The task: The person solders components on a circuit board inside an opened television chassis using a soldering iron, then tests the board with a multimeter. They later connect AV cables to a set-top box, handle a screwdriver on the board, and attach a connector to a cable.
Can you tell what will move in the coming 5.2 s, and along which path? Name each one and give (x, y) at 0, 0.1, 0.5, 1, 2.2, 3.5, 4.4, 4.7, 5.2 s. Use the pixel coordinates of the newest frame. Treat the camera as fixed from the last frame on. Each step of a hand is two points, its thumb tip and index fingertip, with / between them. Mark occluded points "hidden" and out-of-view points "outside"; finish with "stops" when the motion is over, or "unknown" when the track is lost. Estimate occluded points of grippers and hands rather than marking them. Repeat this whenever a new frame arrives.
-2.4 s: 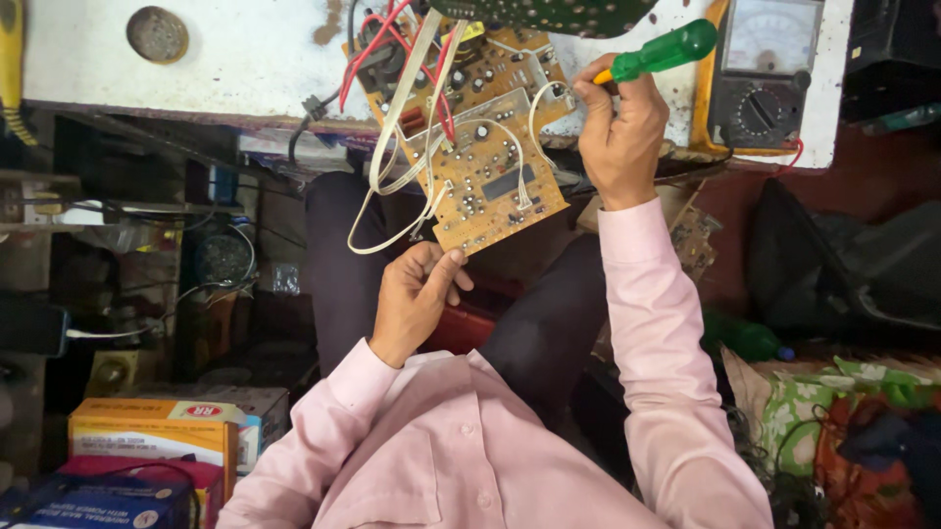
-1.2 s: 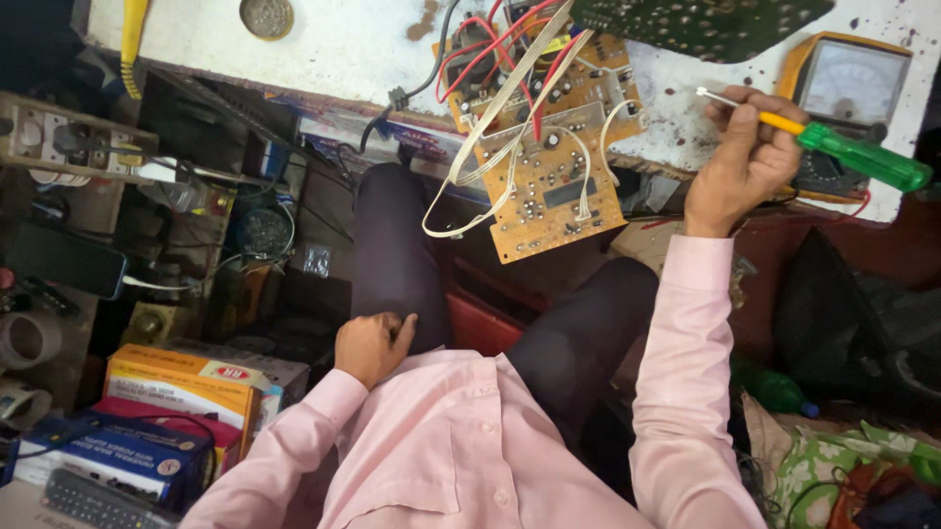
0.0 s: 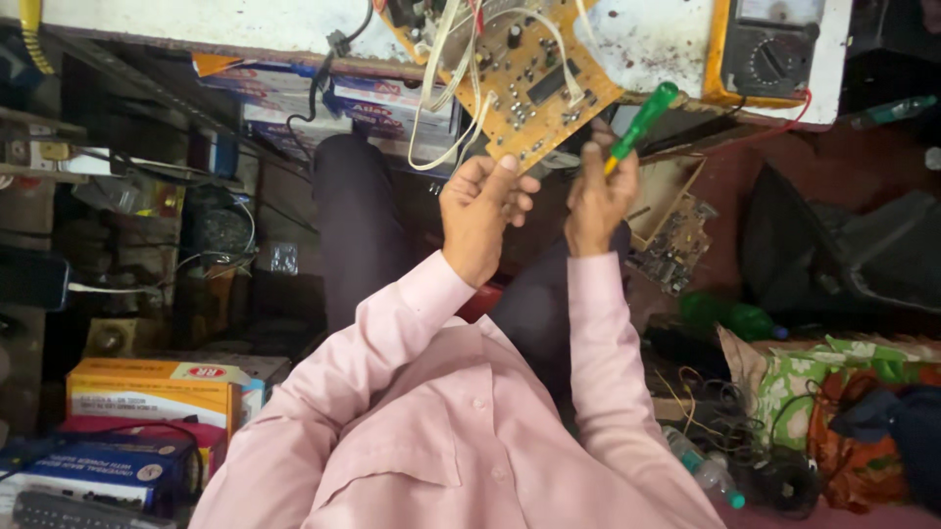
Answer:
tan circuit board with wires: (507, 66) (502, 65) (498, 60) (554, 12) outside hidden hidden hidden hidden
green-handled screwdriver: (629, 140) (610, 103) (707, 120) (737, 56) hidden hidden hidden hidden hidden
left hand: (508, 161)/(510, 174) (497, 164)/(501, 176) (504, 159)/(508, 167) (626, 105)/(618, 108) (207, 188)/(221, 220) unknown
right hand: (593, 146)/(599, 139) (565, 123)/(578, 112) (662, 117)/(676, 119) (700, 70)/(713, 57) (520, 27)/outside unknown

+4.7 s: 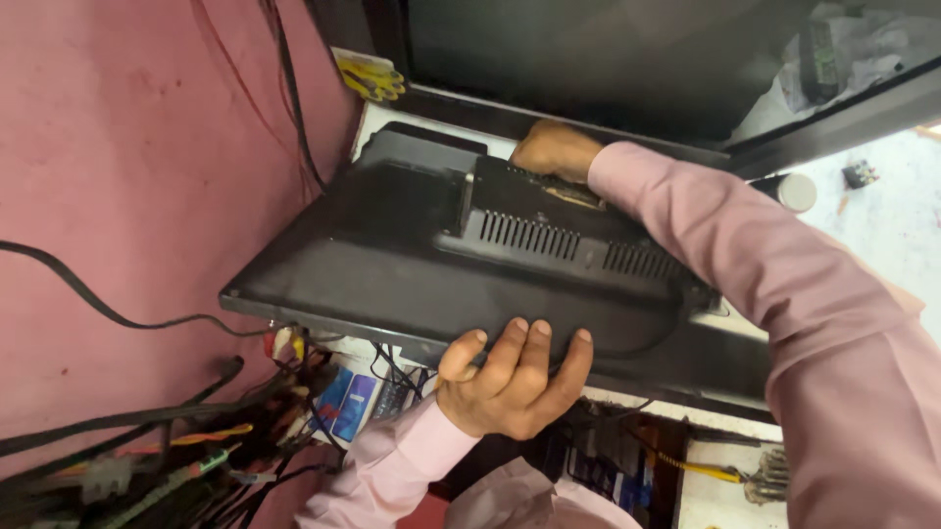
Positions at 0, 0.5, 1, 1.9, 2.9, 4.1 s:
black flat-screen television: (507, 272) (508, 263) (510, 259) (512, 257) (503, 264) (695, 186)
AV cable with red, white and yellow plugs: hidden hidden hidden hidden (562, 160) outside
right hand: (518, 165)/(532, 168) (526, 153)/(539, 149) (534, 160)/(541, 164) (558, 171)/(546, 177) (569, 164)/(570, 166) outside

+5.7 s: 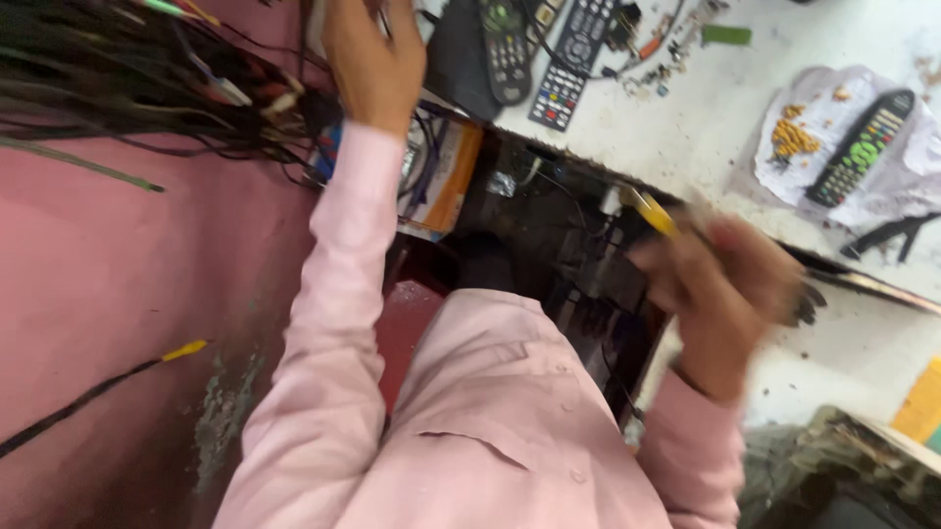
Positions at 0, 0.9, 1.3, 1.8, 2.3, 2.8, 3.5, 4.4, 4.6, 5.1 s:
AV cable with red, white and yellow plugs: (662, 220) (396, 25) outside outside outside outside outside outside outside outside
black set-top box: (468, 59) (511, 28) (533, 28) (538, 30) (551, 22) (550, 23) (544, 27) (541, 29) (539, 33) (536, 36)
dark remote with red and green buttons: (504, 41) (504, 41) outside outside outside stops
left hand: (423, 23)/(417, 17) (407, 25)/(390, 26) outside outside outside outside outside outside outside outside
right hand: (688, 232)/(675, 224) (452, 108)/(453, 32) (497, 103)/(501, 51) (460, 84)/(544, 20) (472, 61)/(548, 33) (468, 65)/(546, 32) (465, 70)/(538, 36) stops

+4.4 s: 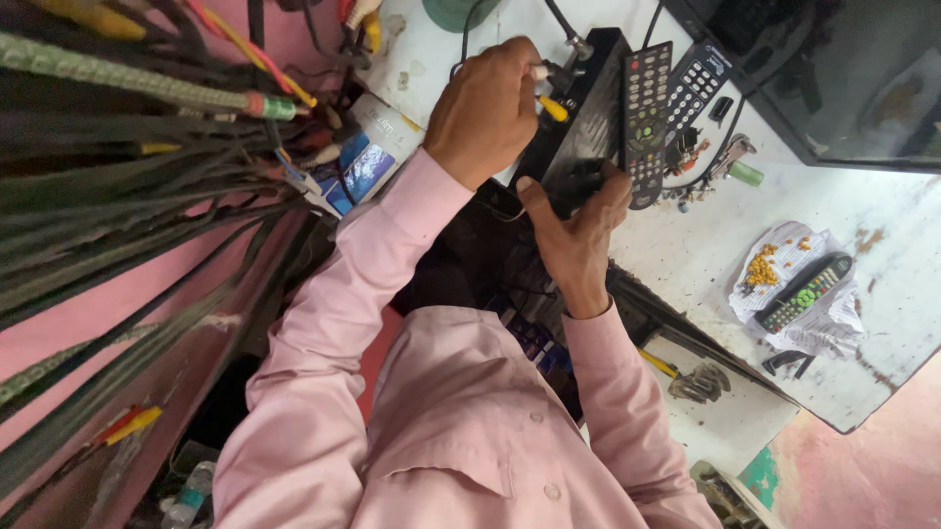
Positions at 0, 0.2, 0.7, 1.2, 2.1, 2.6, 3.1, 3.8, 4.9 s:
AV cable with red, white and yellow plugs: (544, 94) (528, 88) (511, 92) (523, 94) (525, 90) (524, 89) (528, 97) (537, 103) (510, 48)
black set-top box: (576, 121) (575, 122) (575, 122) (575, 121) (576, 114) (575, 114) (575, 117) (576, 118) (548, 98)
left hand: (528, 74)/(528, 69) (526, 76)/(506, 54) (516, 82)/(526, 67) (507, 86)/(528, 75) (502, 91)/(540, 70) (506, 93)/(543, 72) (546, 78)/(544, 65) (530, 84)/(553, 85) (517, 40)/(538, 41)
right hand: (522, 185)/(599, 167) (521, 187)/(601, 168) (517, 187)/(599, 168) (515, 190)/(602, 166) (515, 186)/(602, 160) (513, 186)/(602, 158) (511, 189)/(597, 162) (511, 187)/(594, 164) (478, 177)/(549, 137)

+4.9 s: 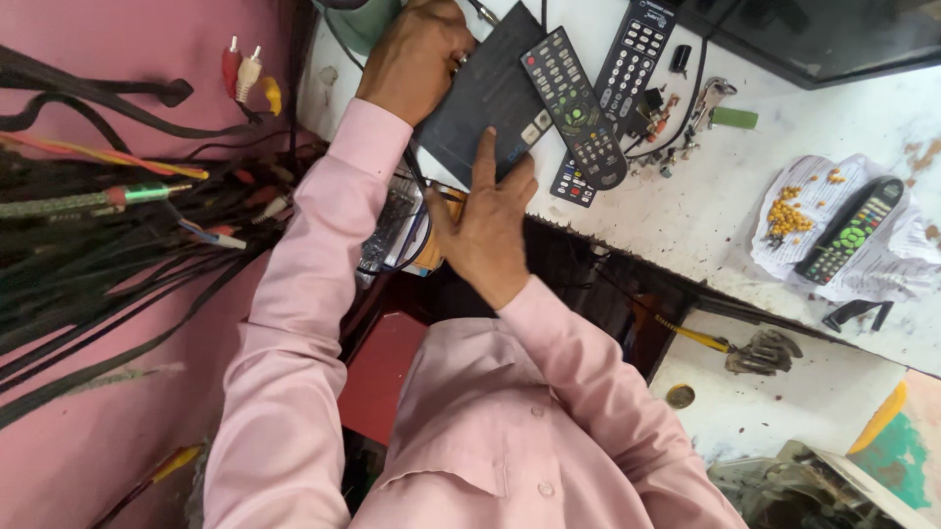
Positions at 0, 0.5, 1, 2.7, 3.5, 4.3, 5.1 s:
AV cable with red, white and yellow plugs: (456, 62) (404, 148) (391, 207) (396, 428) (429, 410) (432, 432) outside
black set-top box: (493, 100) (491, 146) hidden hidden hidden hidden hidden
left hand: (449, 55)/(468, 50) (446, 236)/(444, 228) (475, 230)/(438, 197) (403, 169)/(407, 181) (431, 245)/(421, 224) (576, 479)/(579, 483) (577, 478)/(580, 480)
right hand: (436, 192)/(495, 138) (568, 231)/(568, 228) (517, 330)/(519, 328) outside (410, 527)/(417, 526) (413, 521)/(418, 511) outside/(425, 513)

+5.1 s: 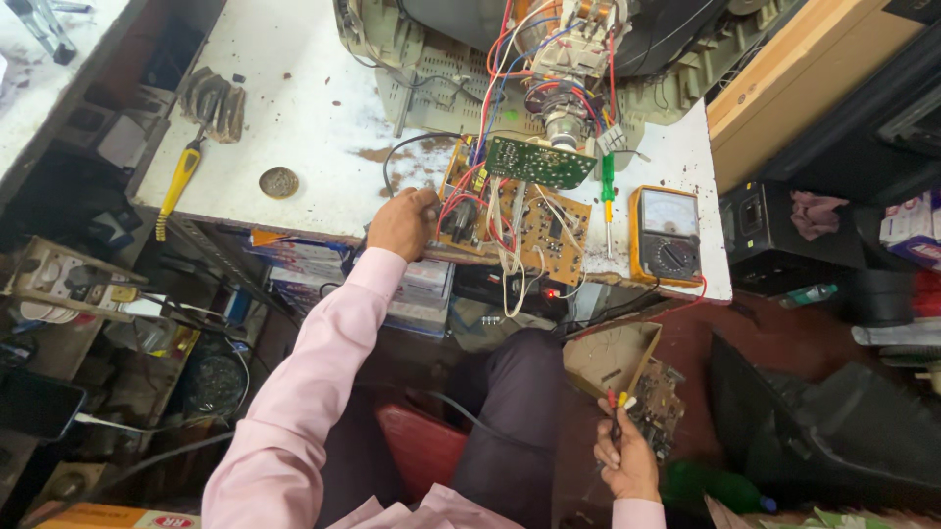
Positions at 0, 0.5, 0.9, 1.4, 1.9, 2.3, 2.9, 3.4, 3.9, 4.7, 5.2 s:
AV cable with red, white and yellow plugs: (617, 403) (619, 409) (618, 416) (627, 430) (611, 422) (609, 409) (558, 395) (534, 395) (530, 394) (537, 374) (529, 367)
AV socket connector with white cable: (491, 319) (491, 319) (491, 319) hidden hidden hidden (483, 371) (502, 373) (506, 388) (500, 372) (490, 358)
left hand: (430, 211)/(433, 206) (428, 212)/(429, 209) (428, 212)/(430, 210) (430, 292)/(433, 281) (493, 342)/(489, 316) (491, 344)/(489, 327) (484, 360)/(493, 351) (497, 371)/(505, 354) (502, 389)/(510, 369) (500, 366)/(508, 357) (484, 351)/(491, 351)
right hand: (624, 409)/(602, 403) (616, 411)/(602, 408) (614, 415)/(600, 411) (615, 427)/(606, 425) (602, 421)/(592, 420) (604, 412)/(594, 401) (555, 400)/(546, 394) (531, 400)/(530, 393) (525, 401)/(531, 398) (540, 373)/(534, 366) (533, 378)/(529, 352)

